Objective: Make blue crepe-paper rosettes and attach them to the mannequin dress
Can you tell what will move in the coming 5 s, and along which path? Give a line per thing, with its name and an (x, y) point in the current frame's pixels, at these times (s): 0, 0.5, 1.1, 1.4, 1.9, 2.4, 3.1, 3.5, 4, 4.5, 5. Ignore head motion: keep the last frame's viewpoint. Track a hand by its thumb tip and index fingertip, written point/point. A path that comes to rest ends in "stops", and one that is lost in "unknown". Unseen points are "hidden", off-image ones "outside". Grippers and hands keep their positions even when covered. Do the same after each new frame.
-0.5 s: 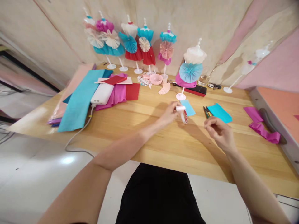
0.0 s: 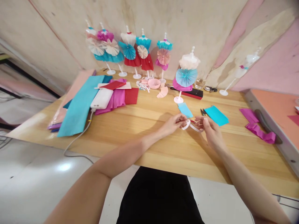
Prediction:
roll of white double-sided tape: (193, 124) (192, 129) (195, 133) (193, 134) (193, 134) (193, 134) (193, 134) (194, 134) (194, 134) (193, 133) (196, 134)
left hand: (188, 123)/(187, 122) (186, 120)/(187, 120) (190, 128)/(189, 122) (195, 132)/(193, 123) (191, 126)/(194, 125) (191, 126)/(194, 126) (192, 126)/(195, 126) (191, 125)/(192, 126) (191, 125)/(189, 124) (191, 127)/(190, 127) (193, 127)/(189, 119)
right hand: (204, 120)/(197, 120) (198, 123)/(188, 121) (199, 122)/(190, 120) (193, 125)/(194, 117) (193, 125)/(194, 117) (194, 126)/(194, 117) (193, 127)/(188, 120) (193, 125)/(191, 118) (195, 126)/(191, 123) (194, 128)/(193, 128) (200, 120)/(198, 122)

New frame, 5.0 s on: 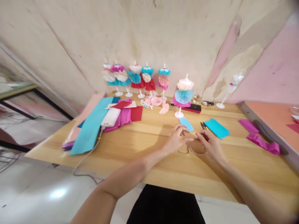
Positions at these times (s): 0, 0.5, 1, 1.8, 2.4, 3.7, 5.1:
left hand: (193, 139)/(189, 132) (185, 129)/(184, 128) (185, 131)/(185, 130) (180, 93)/(171, 86) (182, 87)/(182, 81) (186, 92)/(183, 85) (187, 93)/(182, 82)
right hand: (199, 132)/(197, 134) (190, 99)/(188, 99) (187, 95)/(186, 97) (190, 94)/(188, 96) (190, 94)/(187, 97) (190, 94)/(187, 97) (189, 96)/(194, 86)

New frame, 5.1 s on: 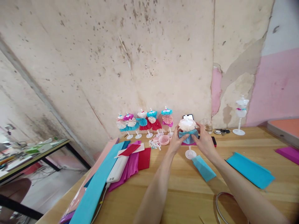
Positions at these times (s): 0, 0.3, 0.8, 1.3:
left hand: (189, 134)/(182, 123) (188, 135)/(182, 124) (185, 135)/(181, 123) (170, 147)/(169, 144)

